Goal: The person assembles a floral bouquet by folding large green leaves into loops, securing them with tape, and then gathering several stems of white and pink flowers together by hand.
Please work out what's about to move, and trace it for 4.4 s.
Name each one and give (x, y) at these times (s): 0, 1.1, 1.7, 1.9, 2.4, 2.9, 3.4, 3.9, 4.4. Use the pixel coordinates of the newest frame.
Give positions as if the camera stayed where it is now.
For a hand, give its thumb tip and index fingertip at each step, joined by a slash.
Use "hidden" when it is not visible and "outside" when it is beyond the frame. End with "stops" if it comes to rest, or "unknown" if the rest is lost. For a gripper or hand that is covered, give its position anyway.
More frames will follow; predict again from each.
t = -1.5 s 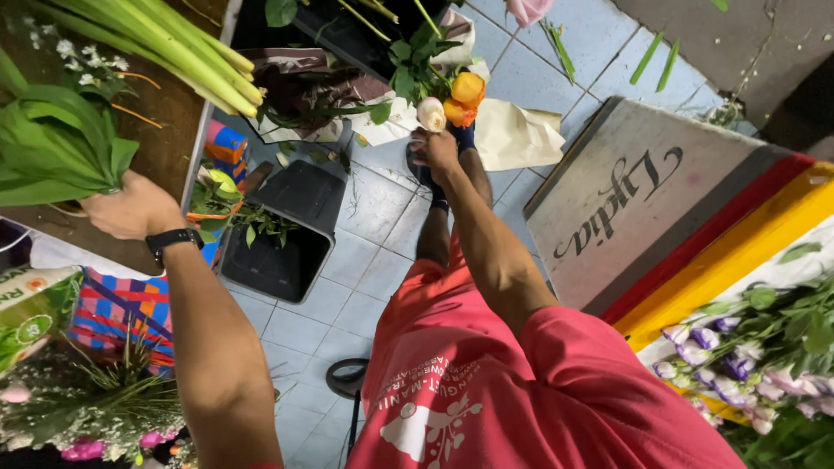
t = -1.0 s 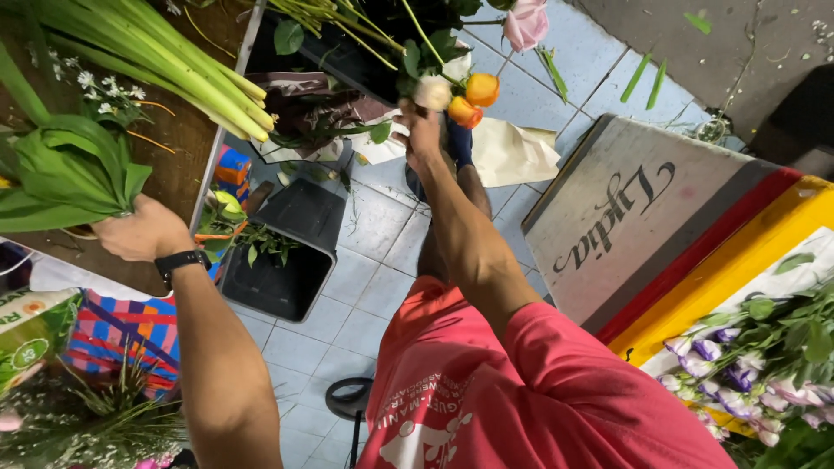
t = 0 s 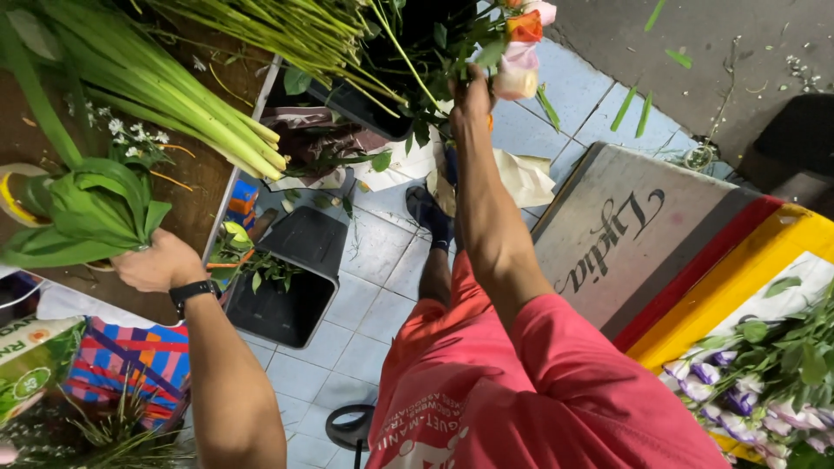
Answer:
bunch of looped green leaves: (94, 211) (126, 193) (131, 204) (109, 214) (95, 215) (90, 222) (97, 217) (94, 220) (88, 220)
bunch of cream and pink roses: (515, 76) (687, 100) hidden hidden hidden hidden hidden hidden hidden
orange rose: (524, 26) (524, 26) (524, 26) (524, 26) (524, 26) (502, 72) (502, 104) (483, 141) (464, 157)
left hand: (155, 240)/(124, 247) (154, 224)/(116, 224) (153, 225)/(126, 236) (144, 237)/(120, 242) (143, 237)/(113, 242) (130, 235)/(106, 235) (153, 243)/(118, 249) (140, 235)/(113, 239) (131, 232)/(109, 235)
right hand: (471, 64)/(475, 66) (384, 160)/(405, 119) outside outside (447, 70)/(457, 66) (448, 78)/(464, 64) (448, 97)/(455, 106) (440, 98)/(455, 106) (445, 51)/(462, 48)

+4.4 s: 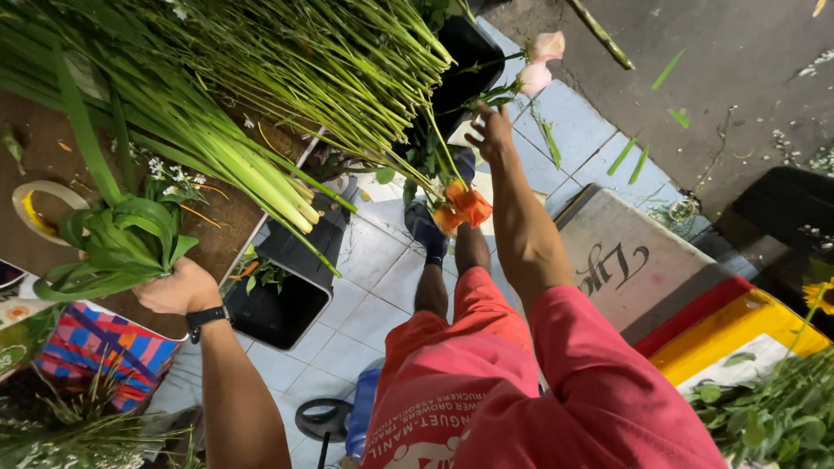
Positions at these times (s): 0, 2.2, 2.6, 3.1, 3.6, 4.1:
bunch of looped green leaves: (124, 245) (165, 240) (158, 236) (139, 254) (142, 252) (130, 260)
bunch of pale pink and white rosebuds: (546, 47) (546, 47) (546, 47) (546, 47) (519, 1) (517, 7)
left hand: (164, 258)/(141, 259) (192, 272)/(166, 273) (187, 257)/(170, 267) (167, 259)/(151, 262) (170, 261)/(157, 263) (173, 272)/(152, 280)
right hand: (478, 106)/(493, 101) outside (519, 232)/(503, 231) (509, 44)/(516, 45) (498, 15)/(488, 13) (494, 32)/(500, 8)

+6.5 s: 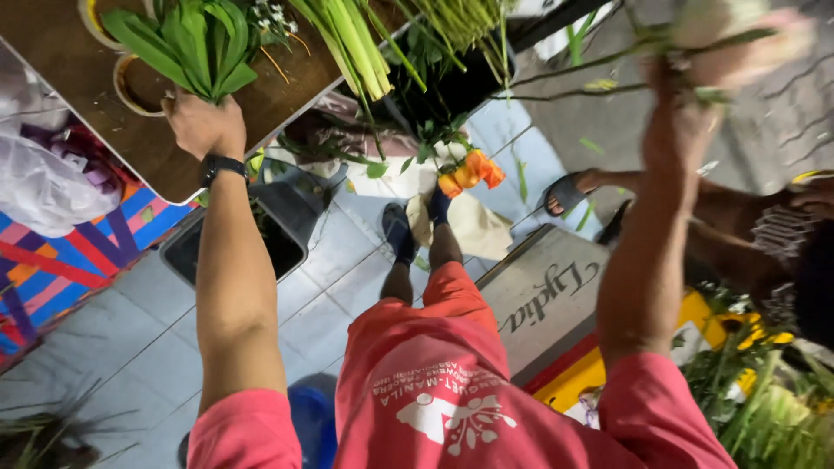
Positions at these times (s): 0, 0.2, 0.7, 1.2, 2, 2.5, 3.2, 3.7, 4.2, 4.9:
bunch of looped green leaves: (195, 50) (188, 48) (268, 307) (305, 366) (266, 292) (184, 317) (116, 150) (148, 31) outside outside
bunch of pale pink and white rosebuds: (730, 39) outside outside hidden hidden hidden hidden hidden hidden hidden
left hand: (218, 101)/(191, 88) (235, 94)/(205, 95) (301, 323)/(305, 336) (331, 359)/(350, 365) (304, 285)/(295, 289) (222, 303)/(232, 304) (181, 169)/(184, 163) (239, 63)/(253, 85) (180, 20)/(178, 37) (146, 29)/(117, 7)
right hand: (655, 56)/(677, 46) (830, 1)/(832, 5) outside outside outside/(345, 2) outside (235, 120)/(226, 123) (290, 122)/(274, 122) (275, 112)/(263, 110) (213, 152)/(226, 168)

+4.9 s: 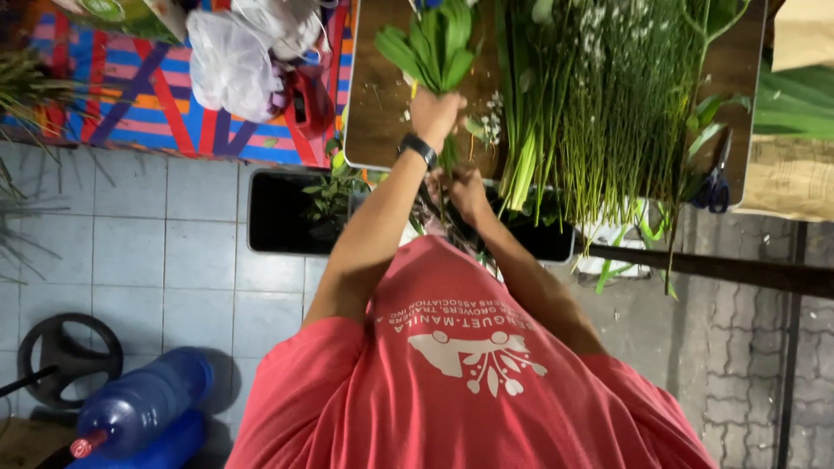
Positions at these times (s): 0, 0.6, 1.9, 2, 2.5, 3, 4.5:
bunch of looped green leaves: (433, 50) (444, 78) (431, 89) (431, 88) (471, 98) (429, 121) (417, 158)
long-stemmed pink rose: (444, 5) outside (436, 1) outside outside outside (569, 124)
left hand: (461, 101)/(456, 85) (458, 127)/(457, 130) (466, 117)/(456, 130) (459, 124)/(450, 138) (463, 134)/(452, 135) (446, 164)/(432, 165) (388, 173)/(379, 163)
right hand: (436, 166)/(430, 177) (445, 190)/(435, 193) (436, 188)/(433, 191) (443, 196)/(443, 197) (405, 80)/(404, 84) (443, 201)/(464, 194) (231, 270)/(238, 257)

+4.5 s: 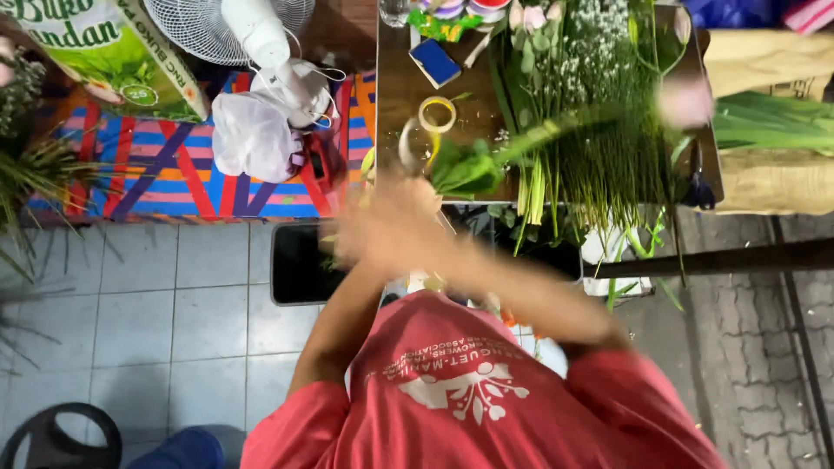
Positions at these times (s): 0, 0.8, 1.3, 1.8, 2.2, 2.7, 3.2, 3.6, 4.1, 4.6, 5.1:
bunch of looped green leaves: (463, 169) (419, 123) (427, 137) (423, 122) (415, 122) (400, 98) (371, 81) (397, 134) (409, 146) (374, 112) (266, 96)
long-stemmed pink rose: (599, 120) (394, 33) (393, 45) (391, 39) (391, 30) outside (401, 6) (484, 89) (449, 58) (358, 54) (151, 96)
roll of clear tape: (417, 143) hidden hidden hidden hidden (420, 163) hidden hidden hidden hidden (395, 223)
left hand: (438, 185)/(427, 179) (456, 152)/(454, 172) (457, 165)/(459, 182) (455, 147)/(450, 159) (443, 151)/(440, 169) (409, 156)/(406, 167) (358, 138)/(350, 135) (364, 144)/(364, 116) (406, 176)/(399, 182) (399, 137)/(394, 177) (308, 97)/(330, 123)
right hand: (355, 247)/(356, 238) (441, 206)/(430, 199) (445, 217)/(439, 213) (438, 203)/(430, 187) (454, 195)/(454, 183) (422, 187)/(409, 162) (411, 170)/(408, 164) (384, 162)/(399, 162) (359, 223)/(385, 230) (402, 177)/(409, 153) (411, 208)/(403, 204)

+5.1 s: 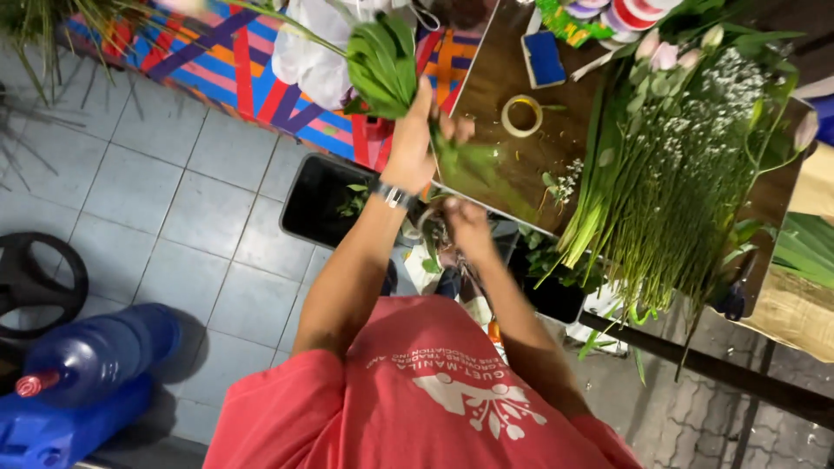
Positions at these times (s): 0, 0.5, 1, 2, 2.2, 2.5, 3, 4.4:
bunch of looped green leaves: (383, 65) (463, 113) (468, 160) (508, 162) (517, 163) (505, 172) (449, 195) (443, 188)
long-stemmed pink rose: (267, 18) (509, 15) (591, 175) (534, 72) (530, 63) (523, 37) (415, 49) (413, 35)
left hand: (425, 83)/(434, 119) (441, 154)/(435, 133) (426, 156)/(445, 129) (527, 197)/(511, 212) (547, 199)/(528, 207) (532, 199)/(504, 210) (486, 215)/(475, 220) (474, 207)/(461, 219)
right hand: (461, 219)/(454, 211) (472, 150)/(491, 160) (460, 148)/(464, 151) (484, 251)/(478, 241) (486, 257)/(492, 233) (545, 250)/(546, 247) (627, 258)/(637, 268) outside

